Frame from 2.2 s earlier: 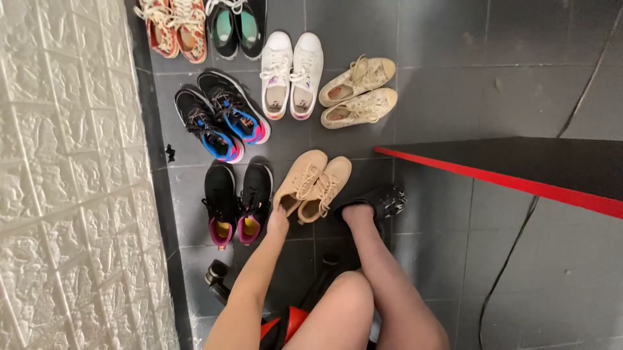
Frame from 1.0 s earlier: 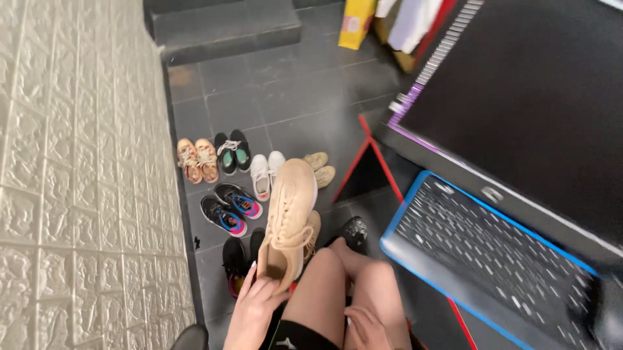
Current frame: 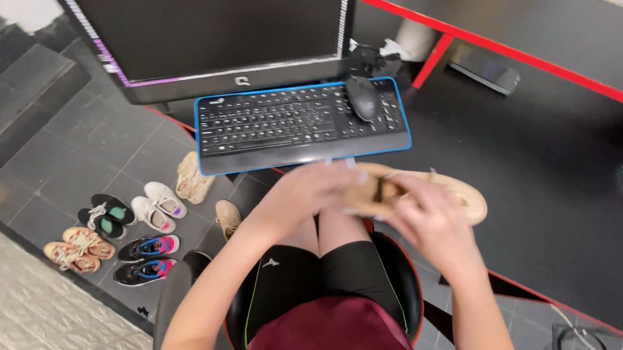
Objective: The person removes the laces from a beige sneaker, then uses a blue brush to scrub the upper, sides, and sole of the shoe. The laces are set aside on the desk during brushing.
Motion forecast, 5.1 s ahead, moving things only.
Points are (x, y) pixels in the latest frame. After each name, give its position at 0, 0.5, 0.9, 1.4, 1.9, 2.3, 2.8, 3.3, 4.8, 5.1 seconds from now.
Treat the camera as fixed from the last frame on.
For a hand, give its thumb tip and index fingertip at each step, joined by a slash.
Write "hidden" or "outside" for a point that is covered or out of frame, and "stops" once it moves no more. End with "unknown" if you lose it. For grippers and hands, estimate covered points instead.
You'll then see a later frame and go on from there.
beige sneaker: (409, 194) (501, 188) (493, 199) (503, 198) (498, 201) (501, 203) (500, 191) (508, 190) (503, 190) (503, 190)
beige shoelace: (426, 181) (466, 182) (490, 182) (504, 199) (500, 210) (512, 208) (489, 205) (504, 202) (511, 185) (490, 188)
left hand: (345, 193)/(356, 181) (458, 189)/(482, 154) (464, 178)/(484, 154) (490, 181)/(505, 166) (498, 188)/(512, 177) (500, 188)/(505, 184) (489, 169)/(495, 173) (465, 212)/(472, 217) (425, 137)/(426, 166) (403, 182)/(390, 185)
right hand: (384, 212)/(403, 209) (488, 181)/(515, 181) (478, 177)/(499, 173) (516, 202)/(526, 184) (499, 201)/(509, 204) (531, 217)/(524, 230) outside/(621, 295) (518, 183)/(513, 172) (608, 208)/(620, 222) (594, 243)/(595, 257)

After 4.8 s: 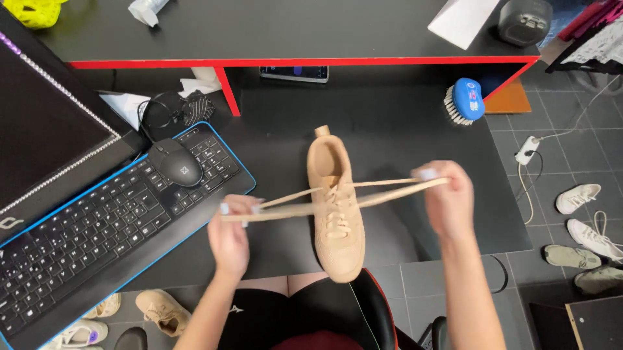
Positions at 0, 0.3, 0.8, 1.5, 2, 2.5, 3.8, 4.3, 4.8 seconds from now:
beige shoelace: (336, 202) (332, 199) (333, 217) (329, 208) (325, 201) (331, 216) (309, 211) (332, 227) (347, 224)
left hand: (229, 203)/(250, 225) (249, 240)/(235, 253) (337, 193)/(334, 175) (324, 198)/(333, 176) (298, 180)/(303, 180) (329, 194)/(336, 193) (212, 198)/(217, 202) (327, 203)/(338, 183) (326, 220)/(327, 213)
right hand: (423, 177)/(436, 186) (436, 201)/(440, 214) (351, 190)/(340, 171) (347, 195)/(342, 187) (342, 190)/(344, 190) (355, 183)/(343, 186) (349, 194)/(350, 198) (334, 208)/(337, 206) (362, 201)/(354, 190)

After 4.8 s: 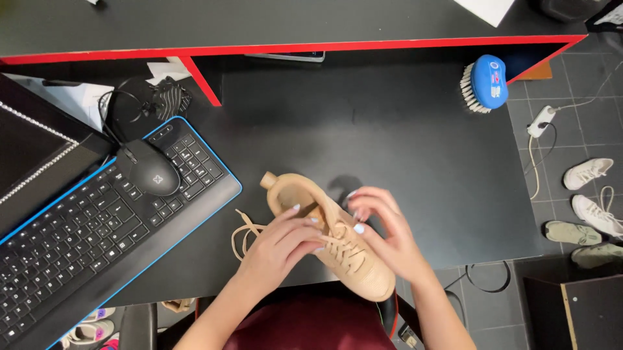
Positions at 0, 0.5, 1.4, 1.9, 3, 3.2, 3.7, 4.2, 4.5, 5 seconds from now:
beige sneaker: (331, 236) (322, 237) (310, 235) (309, 236) (329, 225) (329, 223) (325, 227) (321, 232) stops
beige shoelace: (341, 249) (334, 243) (331, 236) (321, 244) (335, 212) (335, 214) (339, 221) (329, 223) (339, 232) (326, 223)
left hand: (318, 243)/(319, 236) (293, 247)/(309, 245) (286, 249)/(298, 245) (284, 244)/(298, 243) (321, 229)/(322, 220) (314, 229)/(314, 229) (308, 230)/(304, 230) (304, 233)/(307, 234) (303, 233)/(305, 234) (311, 236)/(310, 234)
right hand: (358, 224)/(349, 209) (358, 212)/(352, 216) (388, 187)/(382, 181) (329, 228)/(324, 228) (336, 238)/(338, 231) (333, 235)/(332, 232) (384, 233)/(374, 222) (330, 243)/(336, 241) (406, 248)/(406, 247) (328, 242)/(335, 243)

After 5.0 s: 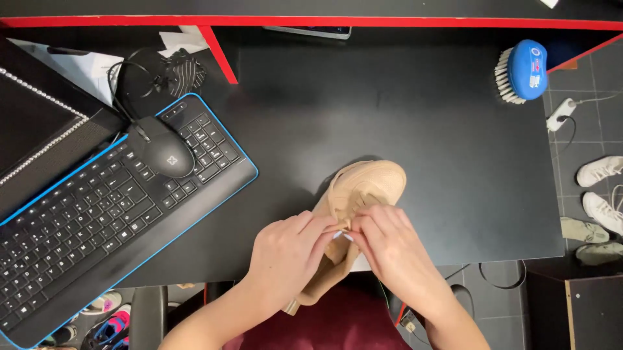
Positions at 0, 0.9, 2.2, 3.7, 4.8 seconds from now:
beige sneaker: (344, 227) (338, 221) (322, 219) (350, 217) (349, 216)
beige shoelace: (349, 214) (347, 198) (334, 198) (356, 200) (356, 199)
left hand: (334, 228)/(332, 225) (324, 228)/(327, 219) (314, 226)/(324, 218) (307, 217)/(318, 194) (334, 214)/(348, 213)
right hand: (351, 234)/(357, 235) (346, 223)/(345, 219) (339, 248)/(341, 217) (385, 232)/(375, 222) (375, 232)/(376, 224)

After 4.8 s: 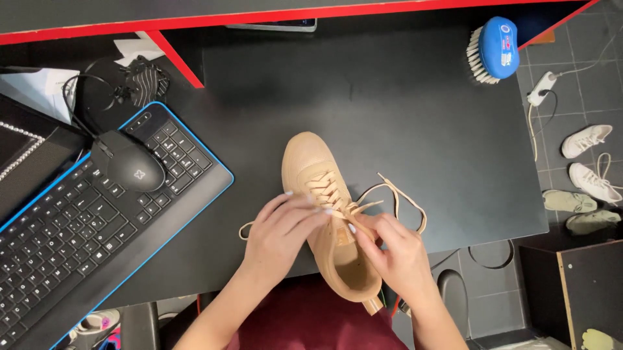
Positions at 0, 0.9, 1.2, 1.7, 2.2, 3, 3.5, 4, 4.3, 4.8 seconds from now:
beige sneaker: (329, 216) (320, 230) (319, 229) (333, 206) (328, 209) (324, 225) (313, 230) (322, 232) (318, 230) (299, 224)
beige shoelace: (333, 199) (312, 213) (314, 211) (324, 196) (333, 192) (337, 211) (333, 218) (327, 215) (327, 215) (344, 211)
left hand: (313, 217)/(326, 214) (302, 240)/(308, 225) (294, 220)/(312, 227) (251, 268)/(267, 262) (331, 229)/(322, 212) (295, 226)/(305, 221) (281, 233)/(293, 226) (300, 240)/(311, 230) (295, 235)/(302, 226) (276, 235)/(281, 228)
right hand: (357, 231)/(357, 222) (349, 235)/(368, 243) (352, 234)/(362, 241) (373, 214)/(370, 211) (358, 231)/(371, 239) (367, 232)/(360, 232) (464, 249)/(456, 268) (323, 246)/(335, 217) (343, 225)/(356, 236) (453, 202)/(457, 200)

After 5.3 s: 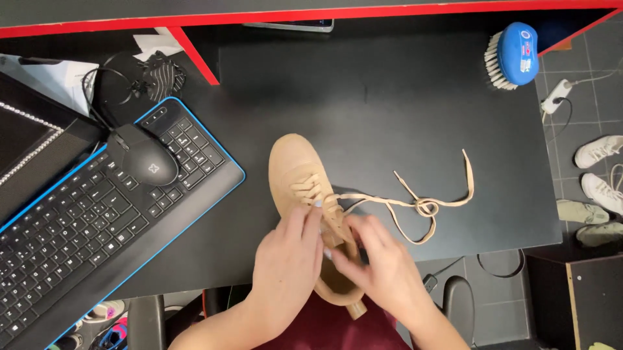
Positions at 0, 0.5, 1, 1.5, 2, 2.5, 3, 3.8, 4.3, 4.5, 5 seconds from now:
beige sneaker: (316, 219) (326, 218) (327, 227) (331, 222) (332, 226) (334, 228) (336, 228) (345, 221) (342, 231) (341, 233) (335, 238)
beige shoelace: (336, 199) (334, 200) (338, 202) (332, 206) (332, 204) (338, 206) (332, 211) (338, 200) (345, 207) (344, 214) (348, 217)
left hand: (313, 235)/(317, 206) (313, 233)/(308, 227) (317, 218)/(333, 215) (258, 231)/(270, 213) (301, 225)/(318, 217) (320, 227)/(325, 210) (216, 228)/(222, 220) (240, 234)/(245, 227) (326, 240)/(334, 223) (318, 237)/(327, 222) (312, 240)/(325, 227)
right hand: (336, 255)/(344, 229) (366, 227)/(352, 211) (366, 234)/(350, 218) (368, 230)/(356, 217) (370, 233)/(357, 219) (372, 235)/(357, 223) (375, 233)/(363, 221) (381, 234)/(374, 223) (350, 229)/(347, 218) (355, 236)/(371, 237) (362, 241)/(365, 211)

